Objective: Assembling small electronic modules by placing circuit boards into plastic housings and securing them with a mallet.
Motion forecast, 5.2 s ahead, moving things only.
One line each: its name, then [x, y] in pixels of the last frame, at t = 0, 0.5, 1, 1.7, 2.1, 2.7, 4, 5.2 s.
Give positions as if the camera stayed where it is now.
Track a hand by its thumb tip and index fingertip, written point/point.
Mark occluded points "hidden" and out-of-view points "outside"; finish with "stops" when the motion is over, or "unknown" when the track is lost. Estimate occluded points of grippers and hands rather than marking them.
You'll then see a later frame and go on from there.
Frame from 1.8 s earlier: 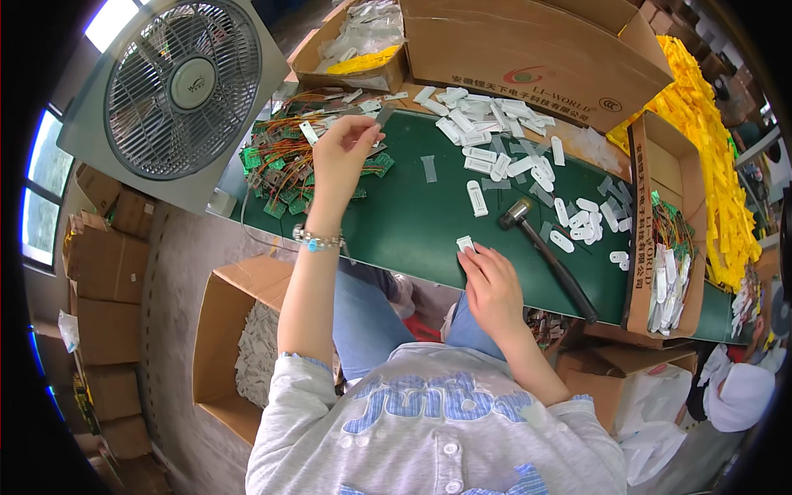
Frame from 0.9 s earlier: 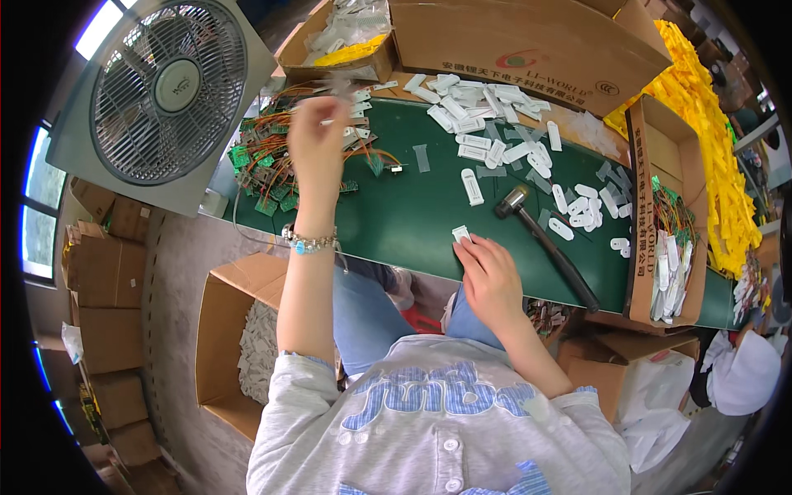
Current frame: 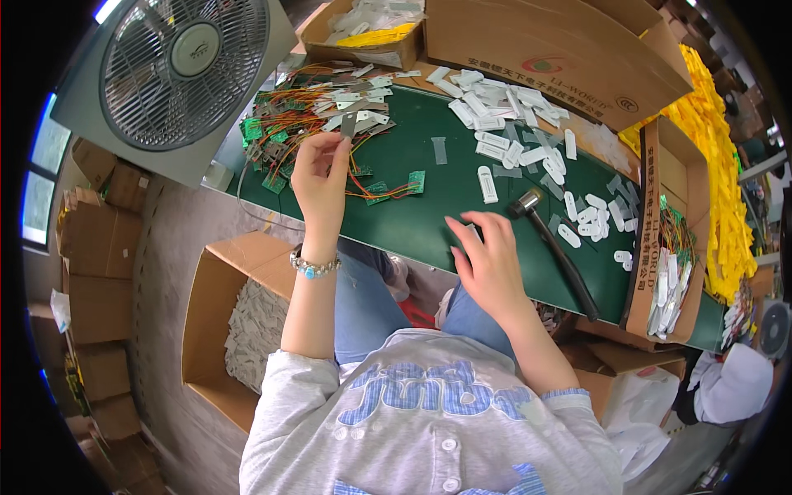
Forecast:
green circuit board wired to a white plate: [349, 129] [336, 174] [350, 182] [331, 195] [372, 194] [411, 225] [415, 227] [416, 231]
green circuit board wired to a white plate: [394, 192] [396, 198] [432, 191] [430, 145] stops
white plastic housing: [474, 233] [475, 239] [475, 245] [475, 245] [482, 251] [488, 254] [491, 254] [479, 251]
left hand: [348, 144]/[342, 136] [326, 169]/[317, 162] [325, 169]/[315, 165] [308, 182]/[307, 174] [382, 197]/[381, 190] [452, 264]/[468, 251] [454, 269]/[471, 253] [447, 271]/[461, 255]
right hand: [457, 252]/[450, 219] [420, 206]/[416, 162] [460, 195]/[473, 149] [487, 181]/[505, 153] [486, 262]/[486, 238] [497, 269]/[499, 232] [498, 274]/[486, 256] [488, 272]/[481, 256]

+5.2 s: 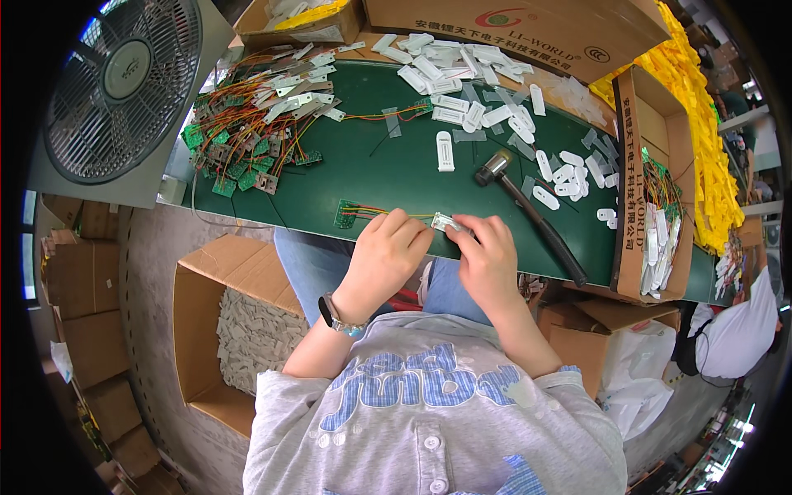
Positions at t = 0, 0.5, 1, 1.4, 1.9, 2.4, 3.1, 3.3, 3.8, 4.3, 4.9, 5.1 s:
green circuit board wired to a white plate: [377, 212] [387, 195] [399, 185] [389, 183] [391, 183] [384, 186] [393, 186] stops
bunch of translucent plastic covers: [573, 97] [573, 97] [573, 97] [573, 97] [573, 97] [573, 97] [573, 97] [573, 97] [573, 97] [571, 94] [548, 103] [541, 115]
left hand: [416, 250]/[428, 232] [424, 235]/[433, 210] [425, 236]/[437, 208] [427, 236]/[440, 203] [430, 236]/[443, 203] [432, 236]/[438, 211] stops
right hand: [461, 245]/[451, 230] [462, 242]/[450, 231] [459, 245]/[450, 232] [459, 244]/[445, 222] [459, 245]/[445, 220] [459, 244]/[446, 220] [471, 238]/[458, 216] [575, 157]/[574, 152] [585, 126]/[596, 128] [573, 112]/[581, 102] [547, 111]/[557, 94] [554, 119]/[559, 109]

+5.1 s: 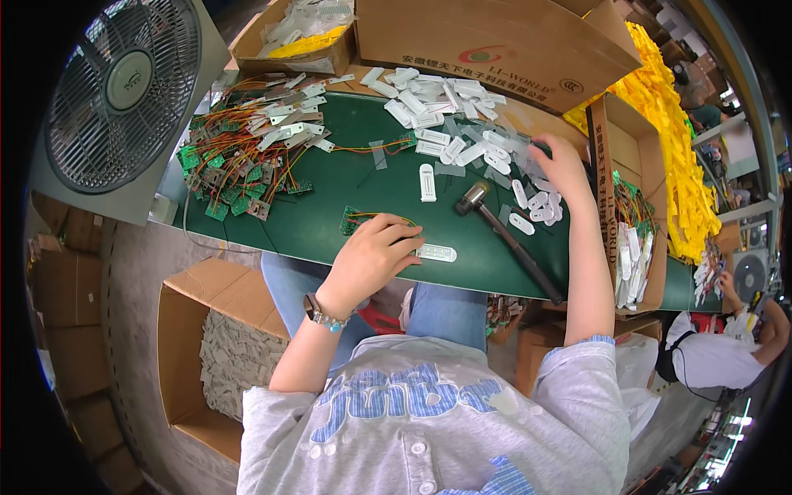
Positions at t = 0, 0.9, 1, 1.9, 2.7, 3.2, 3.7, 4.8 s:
translucent plastic cover: hidden hidden [518, 193] [463, 250] [441, 254] stops
black-handled mallet: [509, 239] [509, 239] [509, 239] [509, 239] [509, 239] [508, 234] [517, 274] [505, 248]
right hand: [529, 149]/[534, 140] [522, 180]/[520, 165] [523, 197]/[523, 184] [471, 263]/[466, 237] [447, 267]/[434, 252] [517, 247]/[533, 231] [517, 308]/[525, 300] [511, 285]/[521, 271]

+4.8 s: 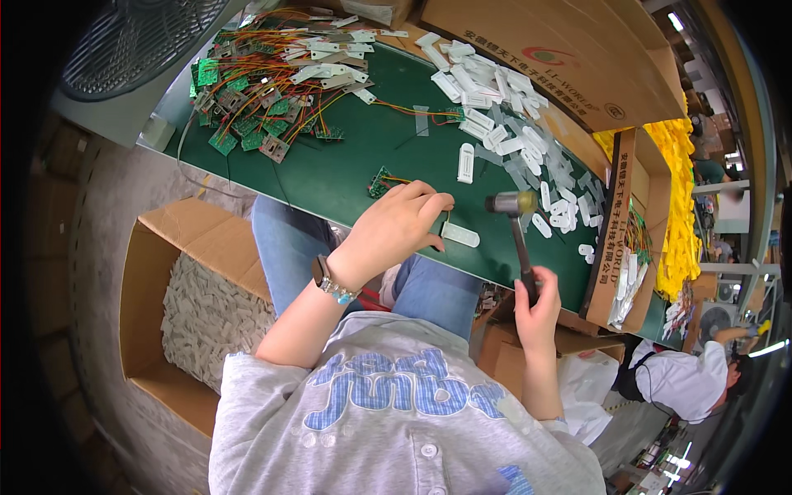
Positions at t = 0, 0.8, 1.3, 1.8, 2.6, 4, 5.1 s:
green circuit board wired to a white plate: [402, 182] [590, 172] [638, 242] hidden hidden hidden hidden
green circuit board wired to a white plate: [410, 111] [410, 111] [410, 111] [410, 111] [405, 111] [428, 194] [419, 212]
white plastic housing: hidden hidden hidden hidden [484, 237] [460, 239] [458, 237]
left hand: [437, 246]/[447, 208] [398, 213]/[408, 189] [419, 204]/[430, 193] [424, 209]/[434, 195] [379, 112]/[374, 107] [435, 227]/[432, 223] [439, 228]/[436, 223]
right hand: [517, 282]/[528, 270] [594, 186]/[601, 168] [603, 219]/[607, 204] [497, 138]/[496, 131] [472, 246]/[493, 222] [463, 252]/[473, 220] [459, 258]/[455, 240]

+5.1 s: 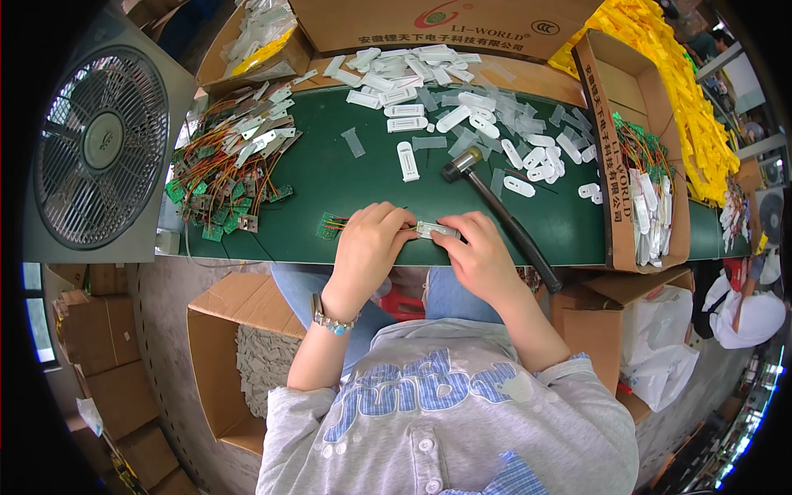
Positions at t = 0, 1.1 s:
left hand: [412, 231]/[407, 228] [406, 257]/[413, 238]

